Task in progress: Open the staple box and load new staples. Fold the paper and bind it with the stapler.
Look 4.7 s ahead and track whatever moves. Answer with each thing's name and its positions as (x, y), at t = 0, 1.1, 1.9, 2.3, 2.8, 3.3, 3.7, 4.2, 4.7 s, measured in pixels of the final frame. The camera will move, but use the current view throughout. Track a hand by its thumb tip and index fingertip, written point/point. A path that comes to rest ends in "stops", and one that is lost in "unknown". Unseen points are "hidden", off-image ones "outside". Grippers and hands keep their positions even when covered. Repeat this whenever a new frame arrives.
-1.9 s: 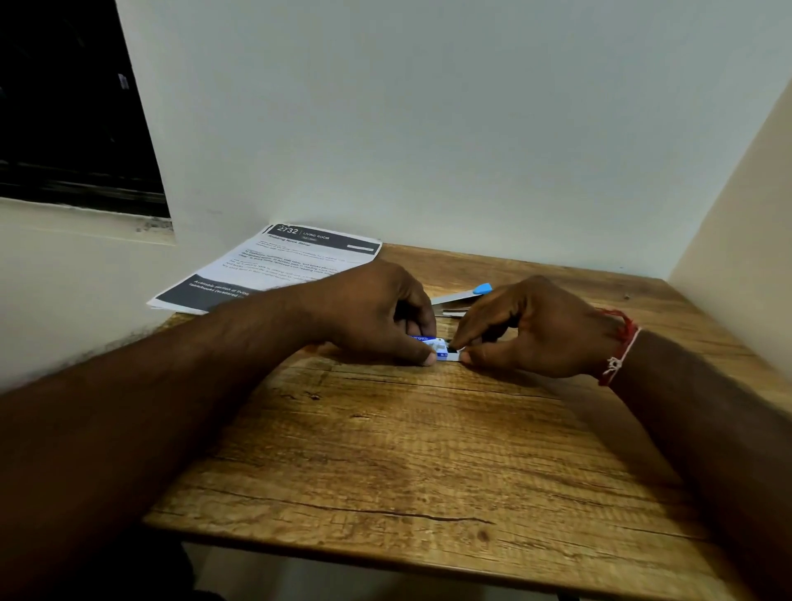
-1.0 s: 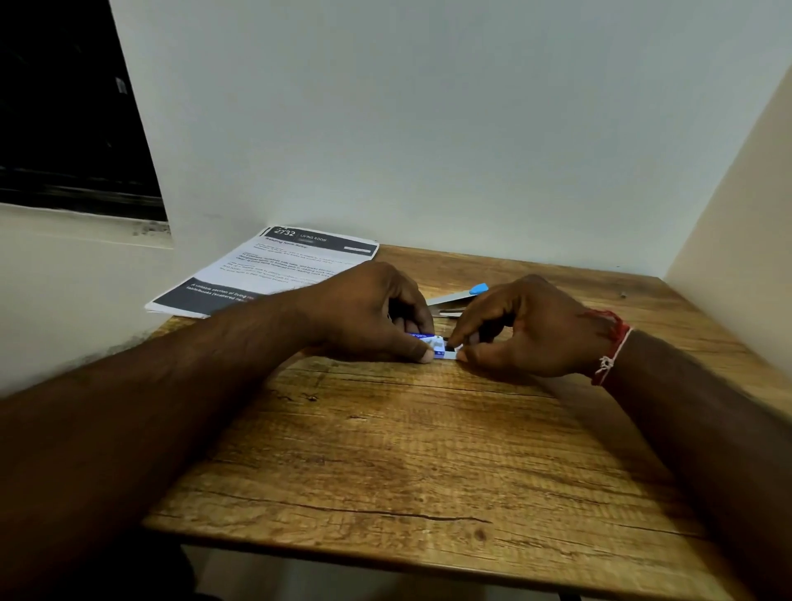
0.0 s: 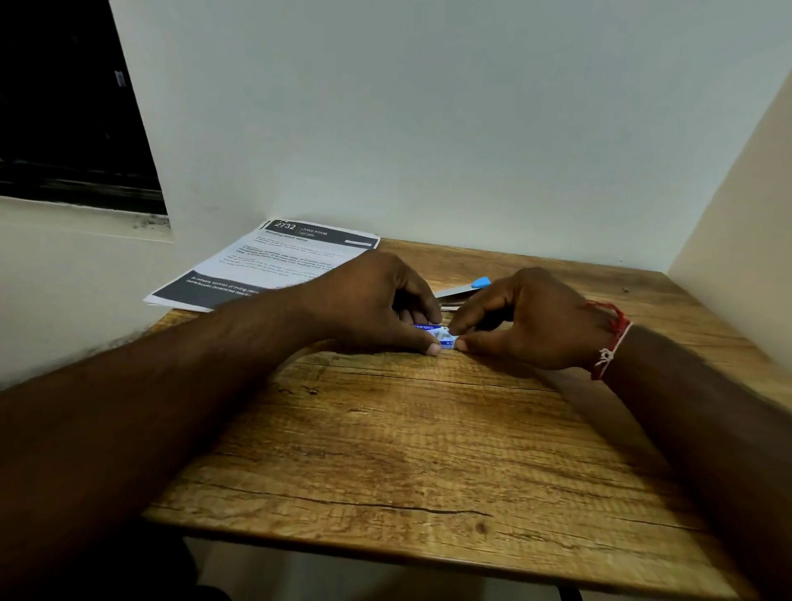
small blue and white staple box: (437, 336) (435, 332) (657, 293) (669, 303) (686, 301) stops
metal stapler with blue tip: (459, 292) (459, 292) (459, 292) (459, 292) (459, 292) (471, 292) (516, 286) stops
printed paper sheet numbered 2732: (272, 263) (272, 263) (299, 274) (296, 273) (292, 273) (295, 255) (350, 218) (404, 223) (434, 232)
left hand: (434, 343)/(435, 321) (438, 356)/(448, 254) (317, 266)/(243, 269) unknown
right hand: (463, 339)/(454, 328) (454, 347)/(440, 314) (653, 303)/(668, 296) (662, 311)/(683, 312) (453, 307)/(464, 248) (469, 293)/(466, 281) (500, 275)/(505, 244) (495, 266)/(494, 208) (504, 263)/(495, 234)

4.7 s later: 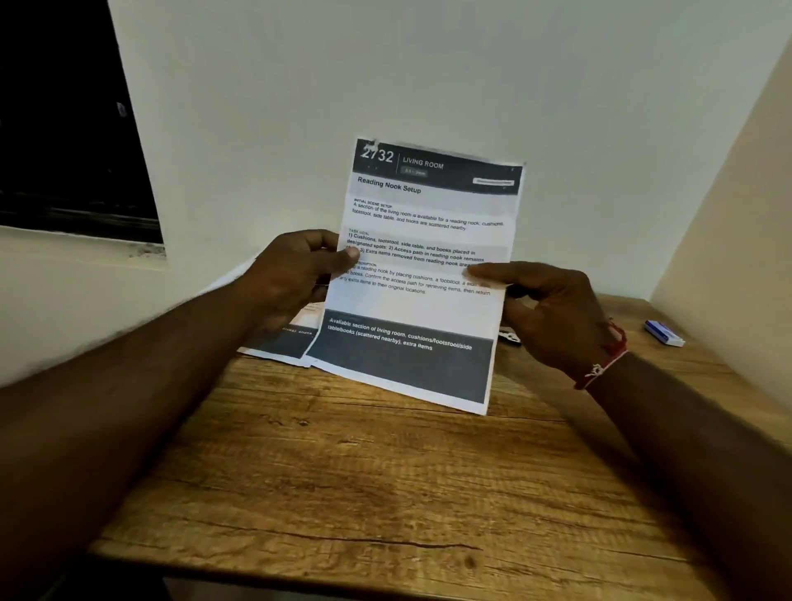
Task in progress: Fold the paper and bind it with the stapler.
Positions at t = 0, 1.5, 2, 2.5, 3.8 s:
printed paper sheet numbered 2732: (420, 270) (408, 248) (419, 217) (395, 227) (417, 266)
left hand: (355, 255)/(358, 255) (339, 250)/(345, 250) (290, 200)/(347, 234) (365, 211)/(362, 204) (422, 254)/(383, 220)
right hand: (487, 297)/(477, 270) (472, 294)/(469, 299) (476, 279)/(478, 292) (417, 337)/(428, 331) (466, 278)/(460, 271)

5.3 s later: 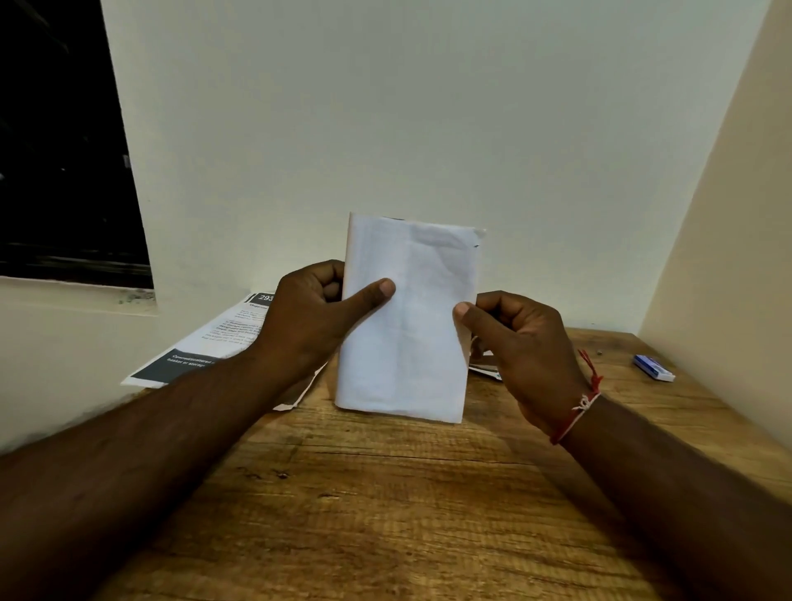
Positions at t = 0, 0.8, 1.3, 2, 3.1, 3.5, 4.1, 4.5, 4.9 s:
printed paper sheet numbered 2732: (408, 318) (424, 357) (420, 404) (425, 410) (424, 418) (426, 414) (445, 297) (424, 309) (424, 312)
left hand: (386, 288)/(373, 287) (377, 343)/(371, 337) (371, 392)/(355, 361) (366, 419)/(350, 400) (359, 482)/(361, 374) (362, 470)/(361, 344) (366, 269)/(367, 291) (386, 313)/(376, 289) (392, 322)/(376, 304)
right hand: (464, 308)/(462, 323) (465, 336)/(468, 353) (457, 395)/(467, 400) (458, 398)/(472, 402) (452, 382)/(470, 392) (443, 375)/(449, 376) (480, 313)/(474, 300) (487, 308)/(479, 305) (492, 311)/(491, 315)

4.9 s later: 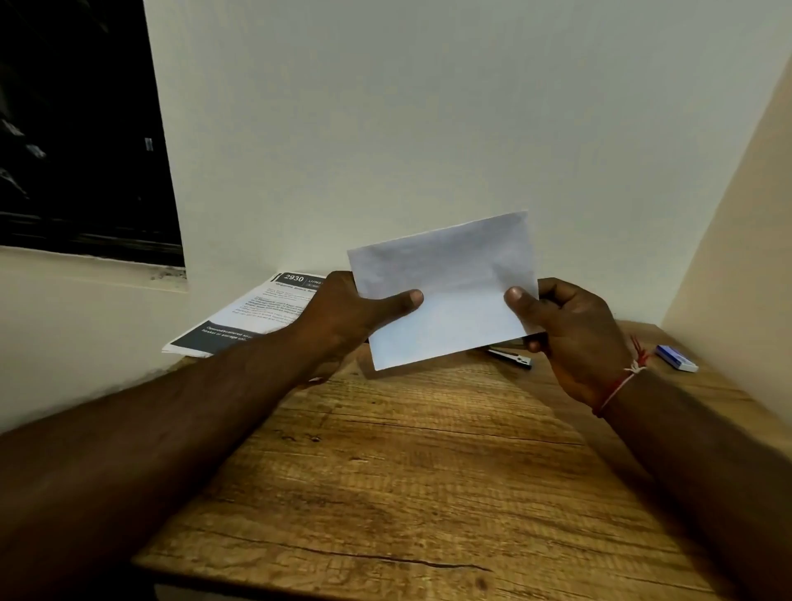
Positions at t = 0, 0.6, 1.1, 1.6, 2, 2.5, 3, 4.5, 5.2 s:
metal stapler with blue tip: (506, 356) (501, 345) (499, 337) (511, 400) (513, 430) (494, 375) (466, 352) (511, 317) (520, 314)
printed paper sheet numbered 2732: (447, 291) (418, 264) (424, 272) (422, 269) (421, 272) (414, 270) (409, 254) (425, 266) (428, 268)
left hand: (416, 299)/(400, 283) (392, 272)/(373, 266) (398, 279)/(380, 268) (399, 276)/(380, 265) (396, 277)/(380, 266) (391, 273)/(376, 263) (384, 260)/(370, 252) (397, 276)/(384, 266) (401, 276)/(387, 265)
right hand: (515, 292)/(513, 297) (502, 349)/(513, 331) (509, 338)/(514, 335) (497, 334)/(493, 335) (478, 379)/(533, 395) (479, 388)/(487, 369) (469, 334)/(439, 341) (511, 301)/(494, 299) (517, 298)/(501, 293)

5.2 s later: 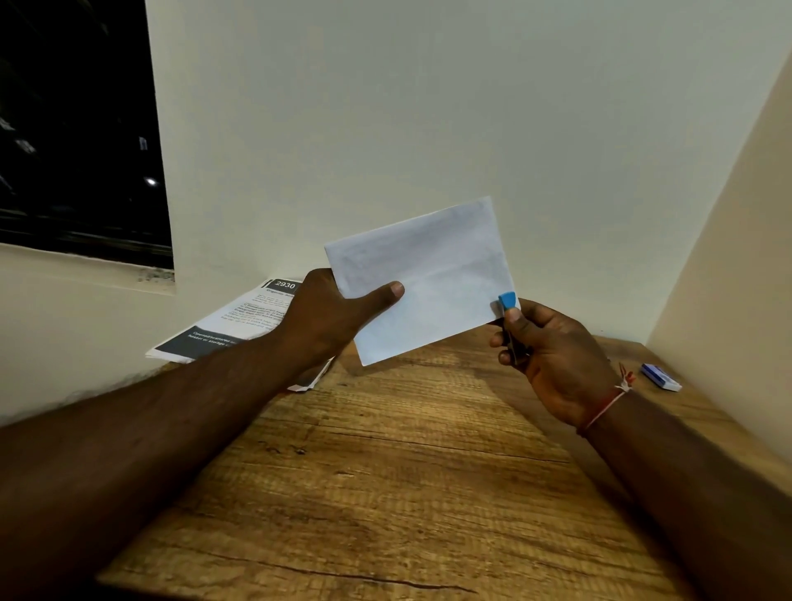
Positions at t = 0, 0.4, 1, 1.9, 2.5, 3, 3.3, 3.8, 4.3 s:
metal stapler with blue tip: (512, 328) (517, 325) (486, 338) (490, 334) (462, 372) (460, 384) stops
printed paper sheet numbered 2732: (423, 280) (429, 280) (426, 273) (432, 275) (399, 256) (434, 278) (454, 272) (451, 280) (439, 294)
left hand: (396, 287)/(381, 276) (398, 292)/(388, 275) (405, 299)/(388, 278) (411, 305)/(394, 278) (383, 284)/(363, 273) (407, 304)/(389, 276) (414, 301)/(367, 211) (452, 303)/(441, 282) (436, 295)/(437, 299)
right hand: (510, 313)/(494, 307) (514, 310)/(504, 303) (486, 326)/(468, 323) (487, 321)/(478, 321) (447, 382)/(440, 362) (474, 311)/(466, 323) (484, 304)/(479, 317) (443, 327)/(452, 276) (451, 313)/(451, 281)

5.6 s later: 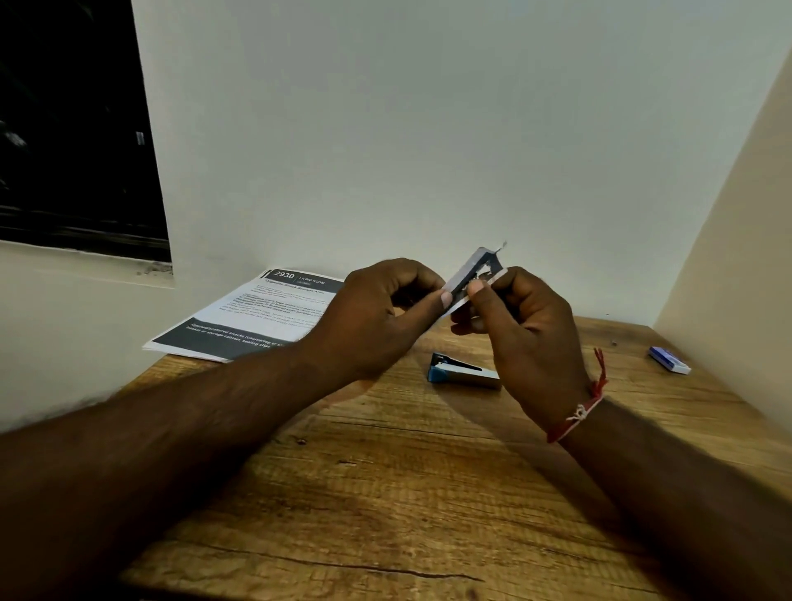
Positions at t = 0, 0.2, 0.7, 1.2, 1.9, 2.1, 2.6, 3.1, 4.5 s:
metal stapler with blue tip: (464, 373) (464, 373) (464, 373) (464, 373) (464, 373) (464, 373) (460, 372) (449, 346) (470, 327)
printed paper sheet numbered 2732: (458, 289) (459, 285) (453, 296) (462, 257) (460, 256) (458, 254) (434, 240) (461, 235) (463, 237)
left hand: (441, 297)/(442, 302) (439, 295)/(442, 300) (435, 284)/(439, 300) (402, 252)/(401, 273) (415, 305)/(408, 288) (408, 302)/(402, 290) (391, 292)/(385, 279) (402, 290)/(395, 278) (415, 297)/(408, 282)
right hand: (478, 283)/(472, 298) (453, 295)/(456, 310) (465, 295)/(458, 307) (509, 283)/(496, 269) (495, 292)/(494, 285) (496, 294)/(491, 295) (439, 385)/(443, 357) (444, 336)/(439, 330) (465, 309)/(461, 317)

